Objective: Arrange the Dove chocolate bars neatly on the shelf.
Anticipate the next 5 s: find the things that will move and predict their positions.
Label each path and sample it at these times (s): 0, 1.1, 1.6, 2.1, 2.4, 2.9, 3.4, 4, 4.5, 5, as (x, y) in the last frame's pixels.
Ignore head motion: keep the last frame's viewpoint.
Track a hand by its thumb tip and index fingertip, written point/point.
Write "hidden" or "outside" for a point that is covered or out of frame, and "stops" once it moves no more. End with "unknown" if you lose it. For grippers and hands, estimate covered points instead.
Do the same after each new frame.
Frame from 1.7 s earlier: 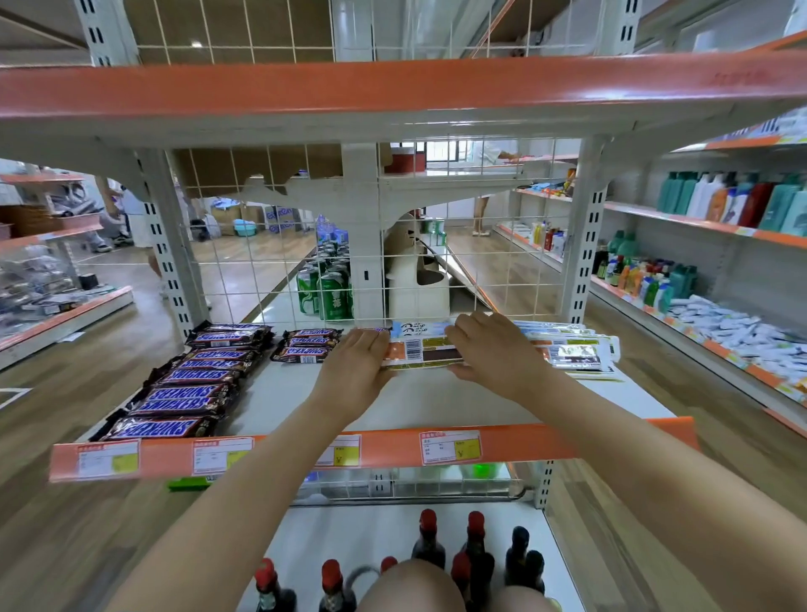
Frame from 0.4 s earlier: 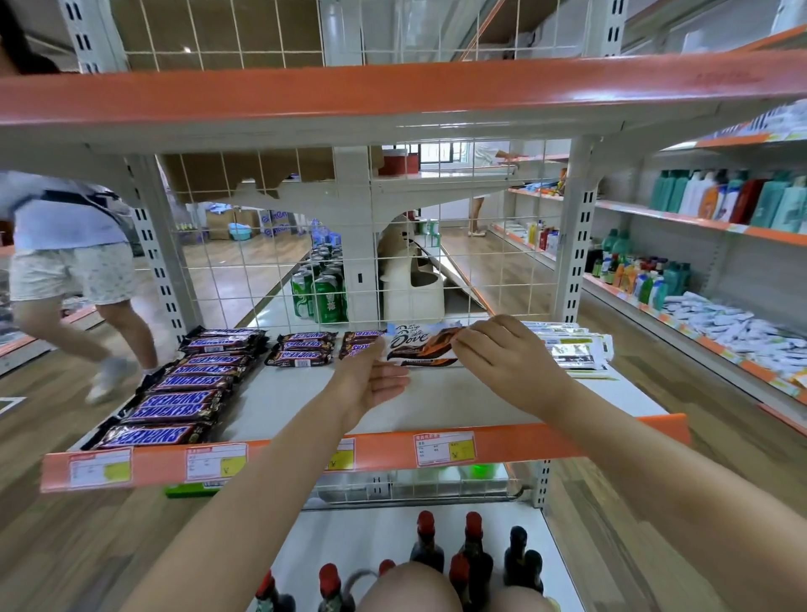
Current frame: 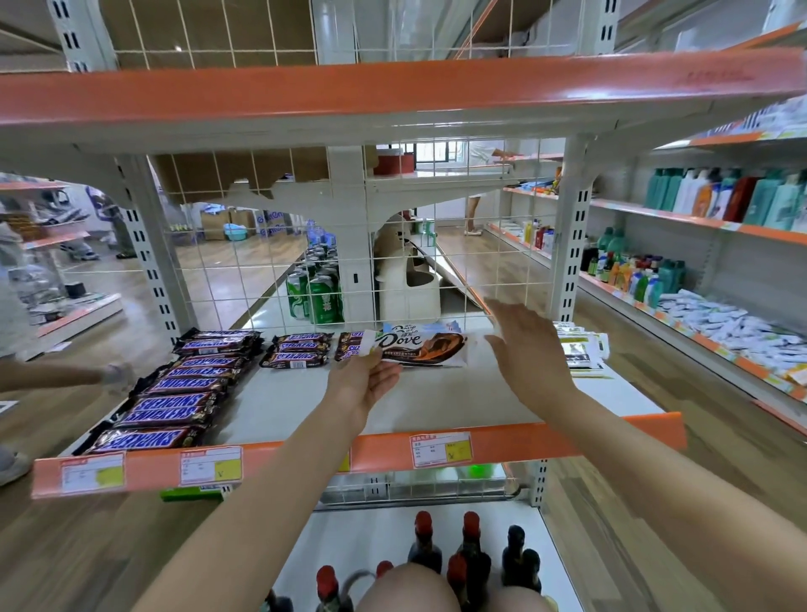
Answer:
brown and white Dove chocolate bar: (415, 346) (423, 358) (427, 370) (424, 358) stops
left hand: (383, 353)/(387, 358) (390, 361)/(384, 367) (397, 380)/(382, 384) (391, 362)/(384, 366) (392, 357)/(384, 360) (403, 356)/(398, 336) (492, 373)/(480, 355) (529, 374)/(523, 365) (519, 362)/(510, 347) (511, 361)/(504, 345)
right hand: (494, 338)/(487, 301) (457, 348)/(463, 352) (455, 367)/(467, 360) (450, 356)/(461, 347) (452, 353)/(463, 344) (460, 348)/(467, 328) (547, 370)/(549, 353) (600, 375)/(595, 360) (578, 358)/(565, 349) (571, 371)/(565, 345)

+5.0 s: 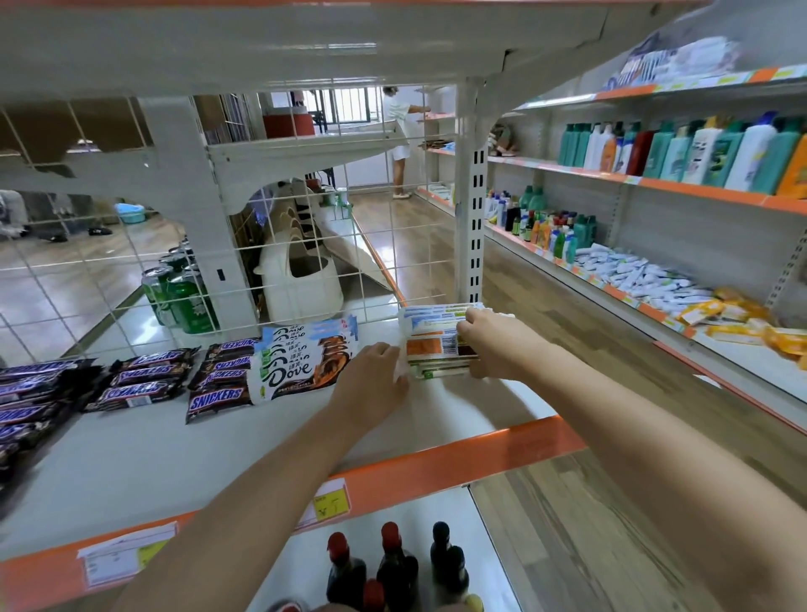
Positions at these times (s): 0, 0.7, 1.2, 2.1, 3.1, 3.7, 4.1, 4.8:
brown and white Dove chocolate bar: (451, 343) (383, 350) (318, 376) (298, 377) (287, 385) (303, 383) (287, 392) (291, 406)
left hand: (407, 365)/(400, 344) (354, 371)/(340, 321) (292, 396)/(286, 359) (240, 384)/(238, 351) (253, 371)/(259, 382) (255, 378)/(257, 391) (247, 401)/(216, 427) (259, 407)/(234, 428)
right hand: (476, 366)/(469, 335) (430, 362)/(424, 328) (359, 385)/(350, 350) (352, 341)/(361, 358) (380, 315)/(392, 296) (358, 352)/(372, 359) (348, 353)/(370, 359) (336, 381)/(352, 370)

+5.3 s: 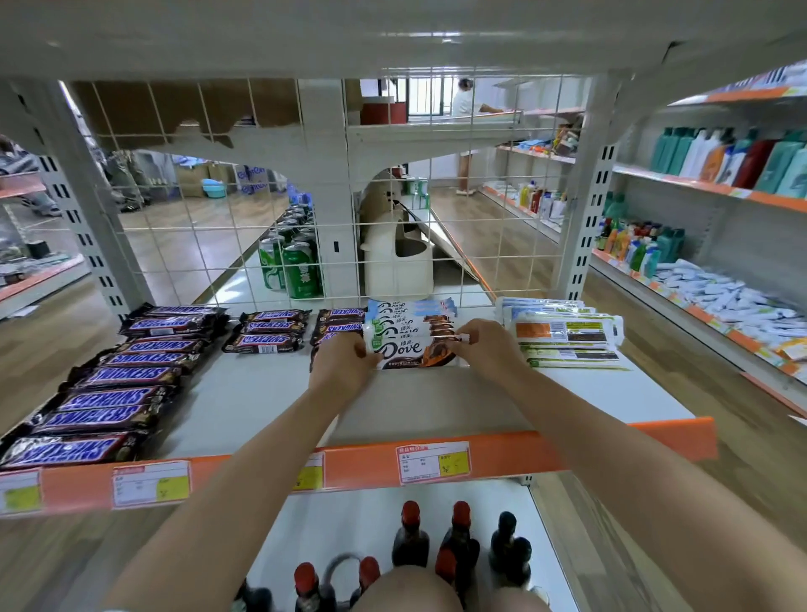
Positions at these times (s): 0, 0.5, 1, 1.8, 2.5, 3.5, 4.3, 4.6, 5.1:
brown and white Dove chocolate bar: (562, 331) (562, 331) (562, 331) (562, 331) (560, 333) (520, 326) (433, 360) (441, 365) (420, 344)
left hand: (375, 352)/(360, 362) (379, 347)/(359, 340) (436, 349)/(424, 341) (528, 366)/(512, 349) (519, 343)/(504, 326) (503, 346)/(493, 285) (385, 397)/(382, 360) (402, 391)/(397, 347) (362, 337)/(370, 364)
right hand: (450, 339)/(456, 336) (446, 339)/(462, 325) (491, 355)/(502, 331) (598, 368)/(603, 350) (590, 332)/(579, 322) (582, 347)/(570, 337) (469, 338)/(485, 333) (471, 366)/(495, 371) (504, 339)/(482, 336)

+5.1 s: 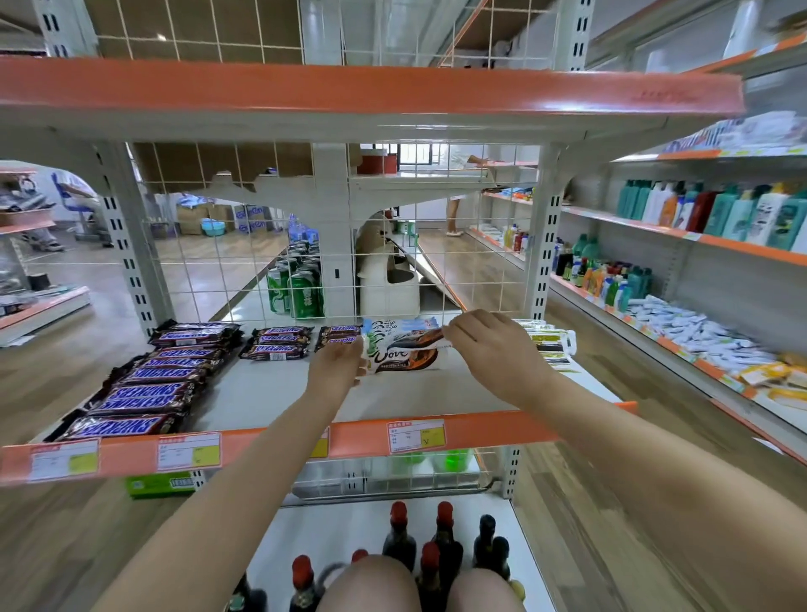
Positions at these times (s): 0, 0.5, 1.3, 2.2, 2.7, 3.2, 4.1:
brown and white Dove chocolate bar: (406, 343) (404, 352) (414, 356) (412, 359) (403, 362) stops
left hand: (360, 338)/(366, 359) (380, 365)/(380, 367) (378, 361)/(373, 363) (380, 364)/(367, 372) (374, 368)/(357, 373) (374, 363)/(354, 364) (494, 366)/(473, 356)
right hand: (469, 335)/(453, 335) (450, 340)/(439, 344) (445, 341)/(441, 343) (441, 348)/(445, 349) (427, 354)/(436, 353) (428, 352)/(441, 342) (538, 368)/(541, 353)

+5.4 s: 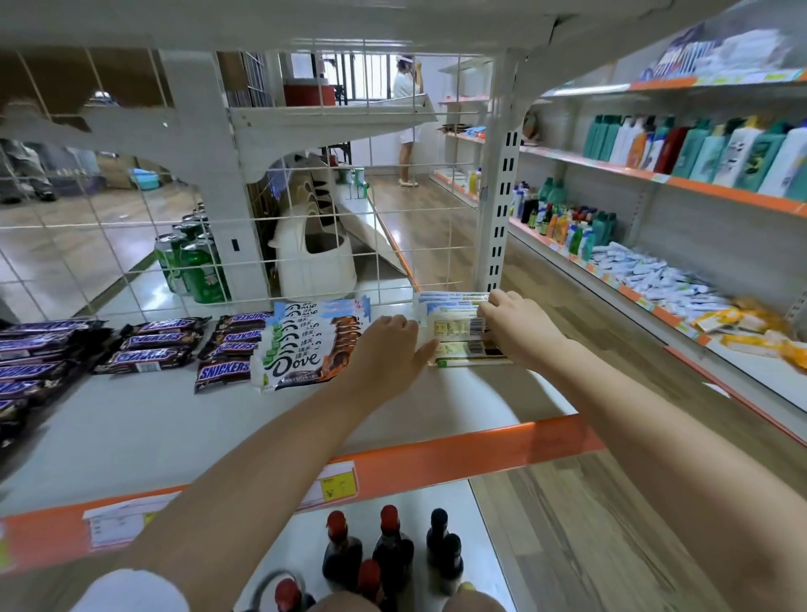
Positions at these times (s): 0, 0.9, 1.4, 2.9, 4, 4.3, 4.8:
yellow and white Dove chocolate bar: (473, 327) (384, 357) (276, 370) (274, 378) (299, 392) (304, 384) (307, 375)
left hand: (436, 334)/(412, 328) (340, 340)/(347, 344) (232, 357)/(236, 357) (232, 382)/(222, 386) (258, 395)/(248, 410) (267, 389)/(241, 408) (272, 376)/(243, 396)
right hand: (491, 322)/(485, 311) (388, 340)/(397, 343) (335, 360)/(337, 362) (335, 348)/(334, 351) (348, 373)/(353, 366) (351, 367)/(355, 358) (352, 359)/(360, 353)

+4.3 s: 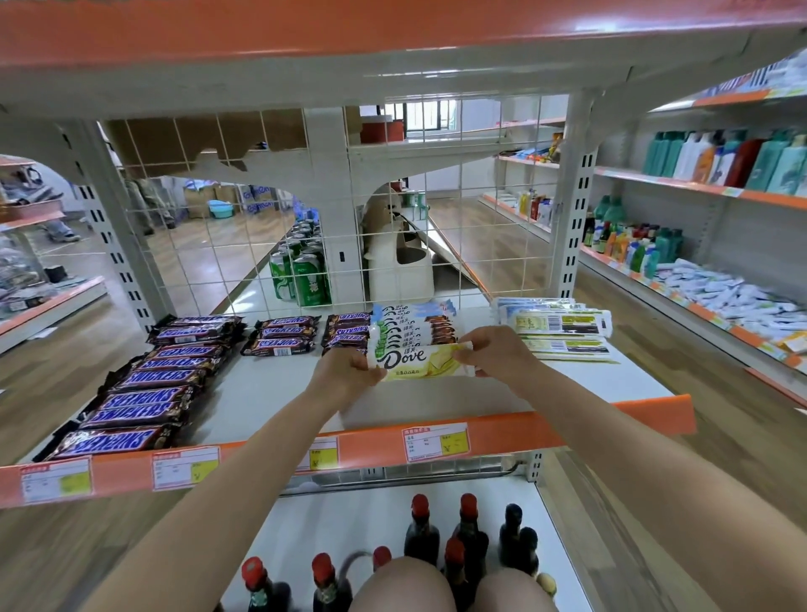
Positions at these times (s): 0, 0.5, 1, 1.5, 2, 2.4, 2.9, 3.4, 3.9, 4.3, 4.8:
yellow and white Dove chocolate bar: (561, 323) (561, 323) (561, 323) (561, 323) (561, 323) (561, 323) (555, 329) (495, 324) (427, 337) (434, 350) (429, 322)
left hand: (384, 369)/(368, 381) (383, 361)/(365, 374) (382, 360)/(362, 365) (443, 336)/(433, 332) (538, 352)/(528, 337) (530, 350)/(519, 333) (521, 344)/(510, 327) (479, 340)/(462, 290) (391, 362)/(379, 326) (394, 376)/(386, 340) (374, 323)/(395, 357)
right hand: (454, 353)/(455, 347) (450, 348)/(456, 345) (450, 344)/(463, 333) (503, 339)/(503, 320) (590, 356)/(597, 343) (571, 358)/(575, 346) (567, 347)/(572, 334) (522, 351)/(526, 317) (476, 299)/(475, 308) (472, 337)/(475, 342) (491, 328)/(481, 331)

